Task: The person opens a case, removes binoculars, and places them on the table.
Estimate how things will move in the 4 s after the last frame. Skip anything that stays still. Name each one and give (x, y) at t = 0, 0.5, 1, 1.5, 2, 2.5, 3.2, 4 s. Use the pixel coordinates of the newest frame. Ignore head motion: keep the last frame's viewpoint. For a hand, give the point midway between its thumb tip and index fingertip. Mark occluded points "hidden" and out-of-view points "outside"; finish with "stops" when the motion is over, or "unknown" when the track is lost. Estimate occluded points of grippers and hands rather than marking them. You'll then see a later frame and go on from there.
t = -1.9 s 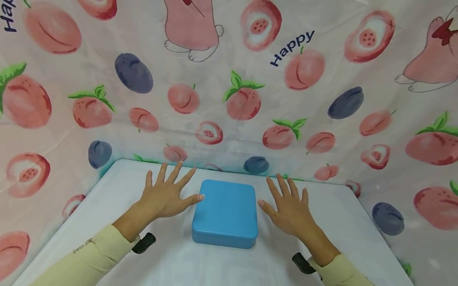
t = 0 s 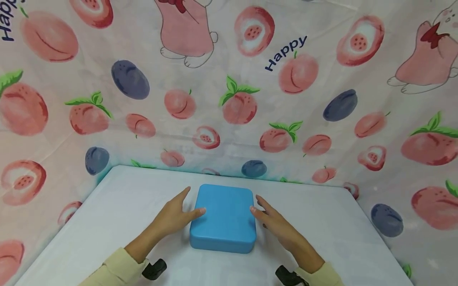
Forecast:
left hand: (198, 197) (198, 199) (200, 206) (201, 208) (201, 208) (200, 208) (202, 205) (203, 205)
right hand: (254, 201) (254, 203) (251, 210) (252, 209) (248, 213) (249, 211) stops

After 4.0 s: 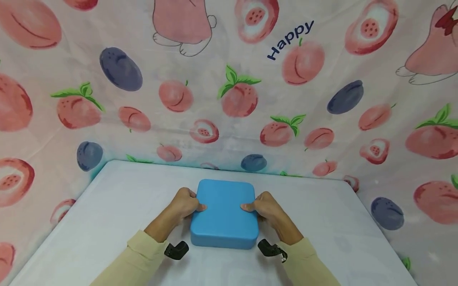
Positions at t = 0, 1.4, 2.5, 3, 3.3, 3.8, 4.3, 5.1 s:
blue square case lid: (225, 209) (225, 207) (225, 203) (222, 201) (216, 201) (205, 201) (191, 201) (164, 201)
left hand: (202, 201) (203, 201) (201, 198) (197, 194) (190, 195) (178, 194) (162, 194) (135, 195)
right hand: (251, 205) (250, 207) (251, 196) (250, 196) (246, 196) (237, 195) (224, 195) (198, 194)

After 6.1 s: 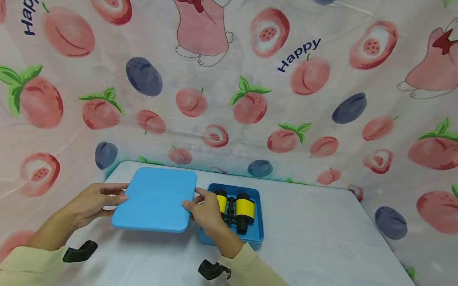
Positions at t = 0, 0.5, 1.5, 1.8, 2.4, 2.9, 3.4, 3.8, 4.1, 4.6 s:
blue square case lid: (157, 199) (150, 201) (141, 210) (140, 212) (140, 213) (141, 214) stops
left hand: (131, 191) (126, 194) (120, 202) (121, 205) (120, 206) (118, 205) (119, 206) (118, 202) (135, 201) (177, 201)
right hand: (191, 193) (185, 195) (176, 204) (174, 206) (174, 208) (173, 210) (174, 213) (174, 207) (178, 203) (203, 197)

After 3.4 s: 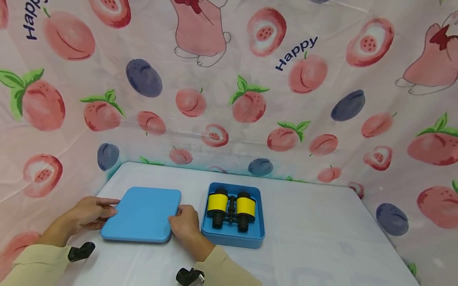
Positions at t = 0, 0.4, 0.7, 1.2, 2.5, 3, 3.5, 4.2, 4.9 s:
left hand: (121, 206) (121, 202) (138, 201) (178, 200) (208, 198) (208, 203) stops
right hand: (176, 213) (176, 207) (179, 202) (204, 196) (230, 206) (227, 210) (226, 210) (226, 210) (228, 207)

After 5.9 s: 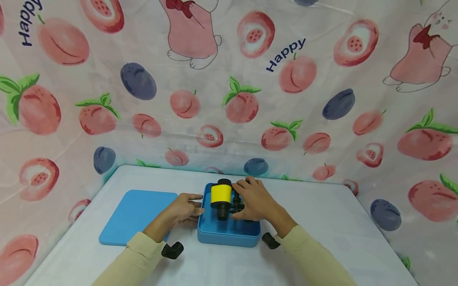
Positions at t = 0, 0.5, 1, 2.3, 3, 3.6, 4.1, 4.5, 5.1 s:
yellow and black binoculars: (236, 199) (244, 198) (256, 198) (279, 198) (287, 201) (288, 203) (287, 206) (288, 207) (290, 209)
right hand: (232, 200) (240, 200) (252, 200) (276, 200) (284, 202) (285, 204) (283, 207) unknown

